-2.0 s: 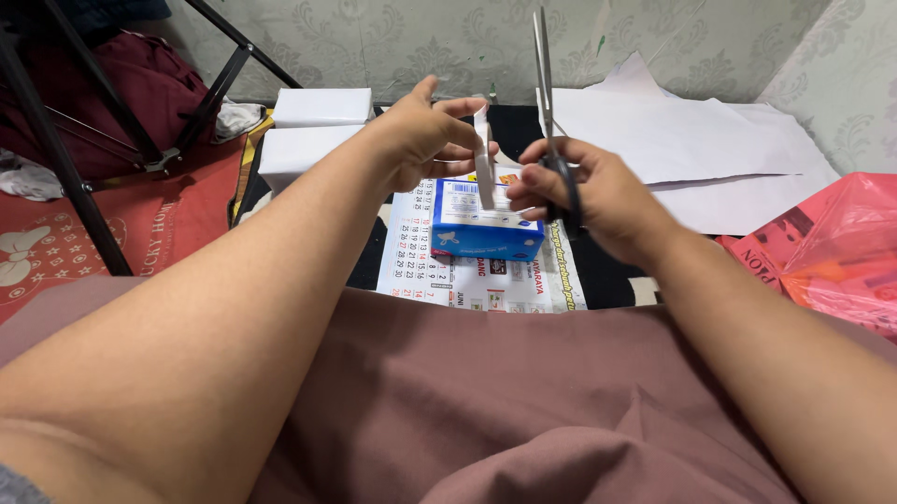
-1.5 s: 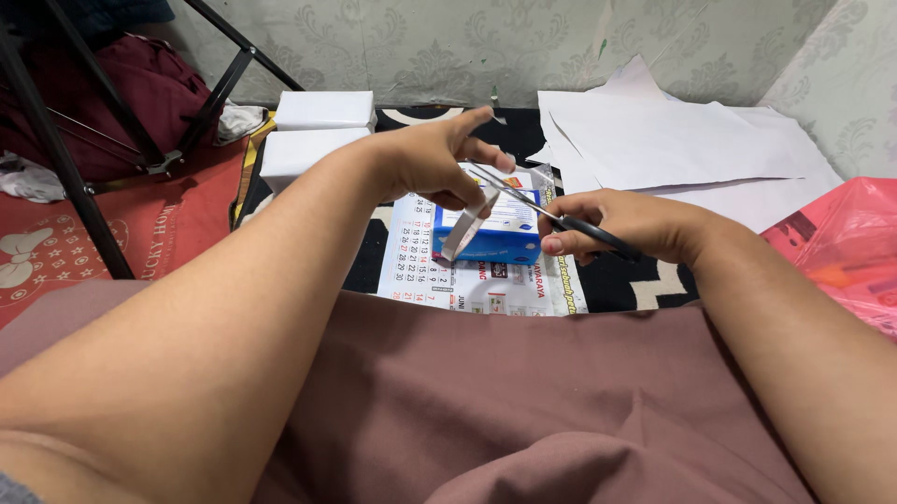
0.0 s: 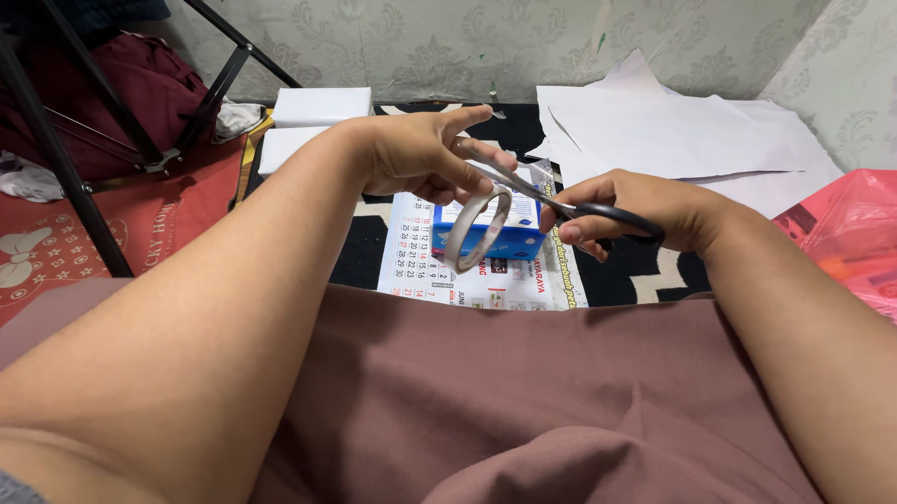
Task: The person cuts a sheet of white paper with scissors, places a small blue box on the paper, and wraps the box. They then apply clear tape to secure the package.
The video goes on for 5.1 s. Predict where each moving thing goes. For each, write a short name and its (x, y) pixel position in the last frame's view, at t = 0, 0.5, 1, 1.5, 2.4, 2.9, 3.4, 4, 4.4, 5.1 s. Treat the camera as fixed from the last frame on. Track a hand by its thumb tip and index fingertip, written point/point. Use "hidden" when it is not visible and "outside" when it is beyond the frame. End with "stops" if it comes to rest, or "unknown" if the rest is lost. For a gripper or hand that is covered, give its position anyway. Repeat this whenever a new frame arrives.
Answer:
black-handled scissors: (561, 209) (542, 189) (539, 193) (646, 241) (640, 276) stops
roll of clear tape: (478, 231) (487, 227) (481, 220) (311, 212) (296, 246) stops
white-backed calendar sheet: (479, 266) (479, 266) (479, 266) (479, 266) (479, 266) (474, 263) (487, 252) (492, 206) (485, 209) (479, 219)
left hand: (484, 188)/(474, 113) (488, 175)/(490, 114) (482, 161)/(491, 99) (342, 186)/(323, 123) (377, 197)/(313, 130) (378, 193)/(314, 129) (378, 178)/(323, 105) (490, 190)/(474, 90) (492, 217)/(492, 126) (507, 231)/(496, 141)
right hand: (557, 240)/(540, 235) (552, 213)/(531, 223) (535, 224)/(527, 224) (627, 258)/(641, 260) (516, 360)/(500, 335) (512, 323)/(513, 316) (529, 252)/(530, 242) (512, 164)/(516, 160) (504, 174)/(507, 173) (501, 188)/(503, 190)

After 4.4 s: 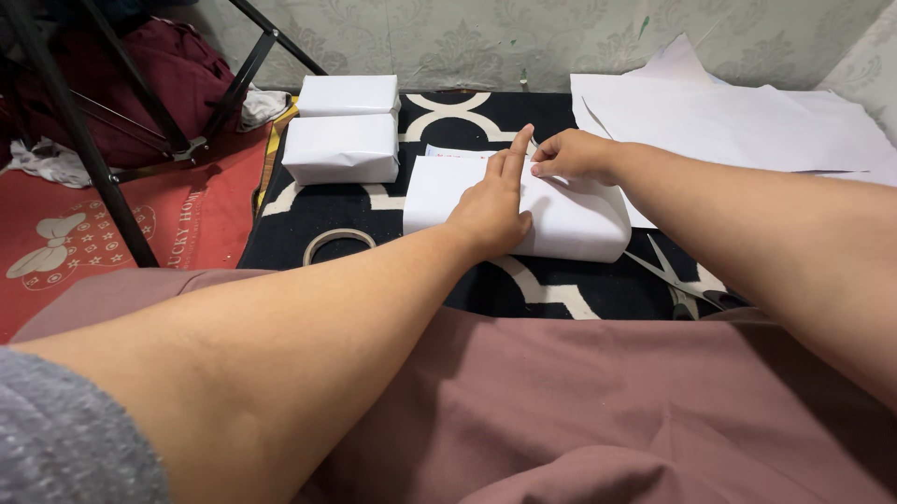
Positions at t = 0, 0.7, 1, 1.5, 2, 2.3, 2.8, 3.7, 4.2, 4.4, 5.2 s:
white-backed calendar sheet: (516, 210) (510, 221) (506, 222) (507, 225) (501, 226) (503, 226) stops
left hand: (522, 218)/(526, 125) (537, 233)/(529, 140) (542, 238)/(528, 143) (546, 242)/(520, 145) (524, 252)/(496, 135) (516, 256)/(494, 128) (513, 215)/(495, 116) (492, 216)/(518, 131) (492, 216)/(525, 132) (492, 215)/(524, 129) (502, 217)/(474, 111)
right hand: (533, 173)/(535, 172) (530, 188)/(531, 190) (529, 189)/(522, 184) (537, 193)/(528, 187) (505, 217)/(513, 187) (502, 225)/(514, 189) (504, 230)/(528, 172) (542, 132)/(529, 150) (535, 142)/(531, 149) (538, 140)/(537, 150) (533, 151)/(541, 158)

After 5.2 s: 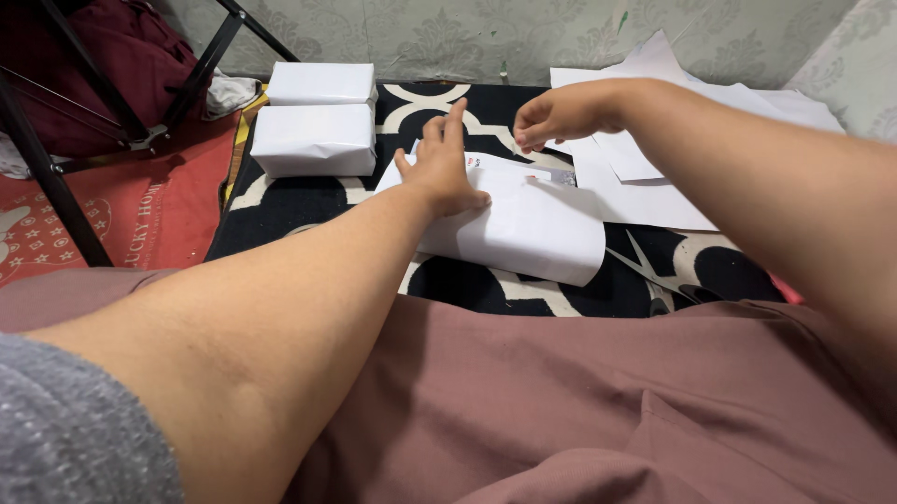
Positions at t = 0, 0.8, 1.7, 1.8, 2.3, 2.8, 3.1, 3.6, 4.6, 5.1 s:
left hand: (487, 208)/(459, 101) (488, 210)/(445, 101) (488, 209)/(449, 100) (489, 210)/(449, 100) (487, 206)/(443, 100) (487, 210)/(441, 102) (486, 210)/(442, 104) (488, 208)/(440, 109) (390, 184)/(313, 148) (394, 164)/(300, 101)
right hand: (518, 143)/(526, 150) (502, 169)/(507, 166) (499, 186)/(502, 182) (503, 188)/(505, 180) (488, 202)/(496, 178) (480, 207)/(488, 183) (477, 217)/(486, 187) (480, 211)/(511, 190) (584, 218)/(583, 220) (559, 214)/(573, 186)

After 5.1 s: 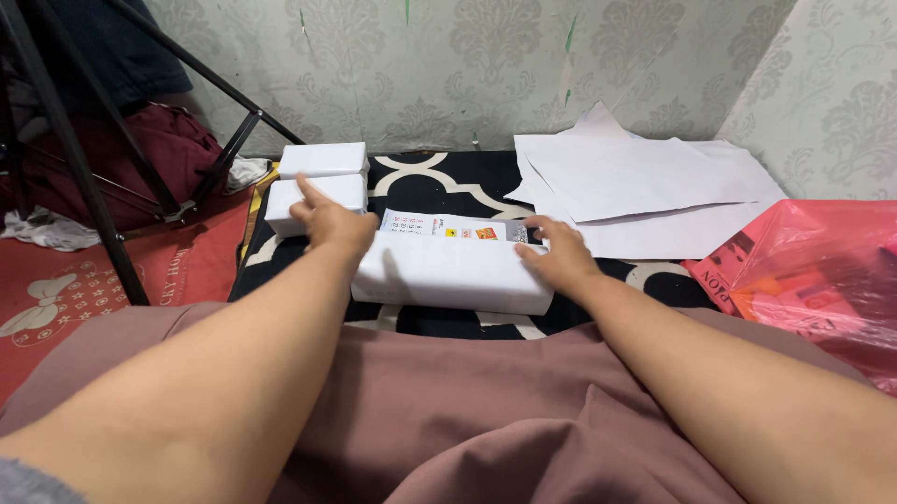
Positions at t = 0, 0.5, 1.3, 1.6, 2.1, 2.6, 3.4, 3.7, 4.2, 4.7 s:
white-backed calendar sheet: (453, 265) (452, 265) (458, 270) (462, 271) (463, 248) (462, 259) (458, 260) (459, 260) (455, 262) (451, 267)
left hand: (372, 221)/(291, 175) (424, 255)/(383, 176) (463, 293)/(429, 182) (457, 301)/(438, 186) (445, 275)/(418, 173) (442, 250)/(360, 236) (433, 236)/(361, 262) (441, 237)/(376, 229) (476, 262)/(396, 191) (475, 277)/(411, 190)
right hand: (519, 254)/(531, 229) (464, 262)/(468, 240) (478, 238)/(476, 194) (481, 237)/(483, 214) (500, 221)/(507, 213) (482, 251)/(492, 241) (473, 257)/(477, 253) (468, 263)/(471, 256) (478, 245)/(476, 248) (476, 259)/(475, 263)

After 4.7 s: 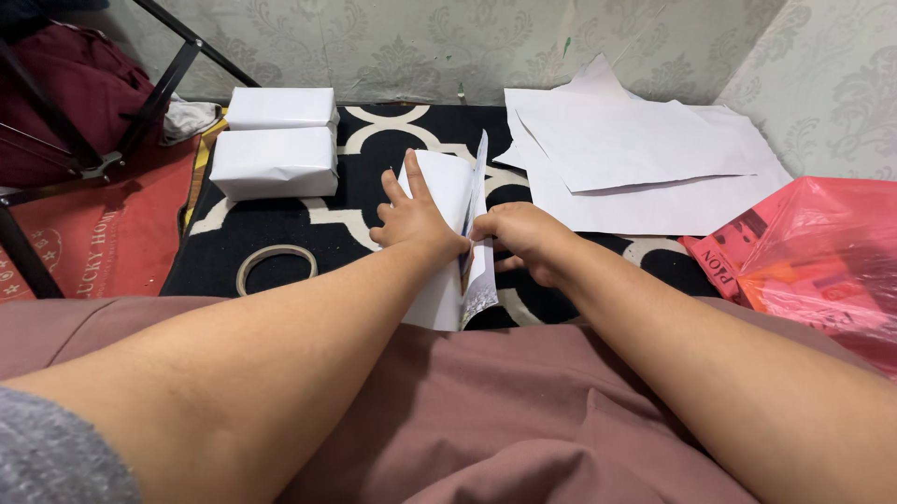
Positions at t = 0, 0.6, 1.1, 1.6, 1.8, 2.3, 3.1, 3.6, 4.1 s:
white-backed calendar sheet: (446, 238) (441, 238) (443, 236) (460, 233) stops
left hand: (471, 250)/(402, 148) (448, 250)/(390, 143) (463, 212)/(394, 140) (457, 190)/(365, 160) (456, 203)/(365, 163) (455, 214)/(362, 151) (433, 179)/(413, 141) (437, 190)/(436, 133) (436, 190)/(389, 150)
right hand: (474, 231)/(473, 235) (479, 238)/(474, 237) (463, 227)/(464, 227) (467, 231)/(476, 231) (462, 236)/(475, 239) (483, 225)/(458, 200) (473, 174)/(465, 180) (459, 190)/(466, 191) (456, 188)/(456, 199)

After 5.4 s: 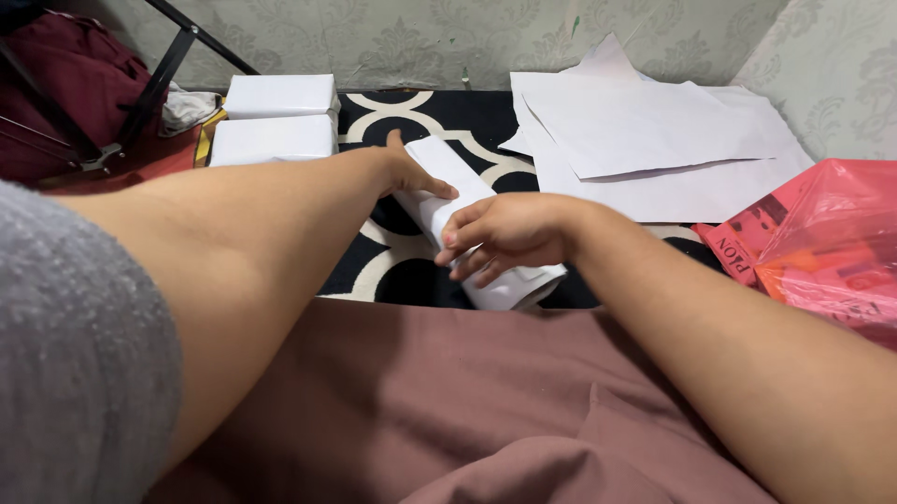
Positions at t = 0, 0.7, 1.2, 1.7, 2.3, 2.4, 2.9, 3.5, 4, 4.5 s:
left hand: (452, 196)/(387, 136) (452, 209)/(464, 199) (450, 219)/(460, 217) (441, 222)/(466, 209) (439, 224)/(463, 205) (438, 223)/(459, 203) (435, 227)/(470, 198) (434, 224)/(464, 187) (428, 225)/(468, 209) (439, 226)/(464, 208)
right hand: (447, 242)/(450, 249) (499, 198)/(491, 208) (502, 182)/(502, 187) (496, 192)/(489, 193) (494, 199)/(483, 201) (493, 199)/(482, 202) (492, 201)/(484, 204) (500, 200)/(490, 204) (505, 206)/(495, 208) (452, 236)/(475, 200)

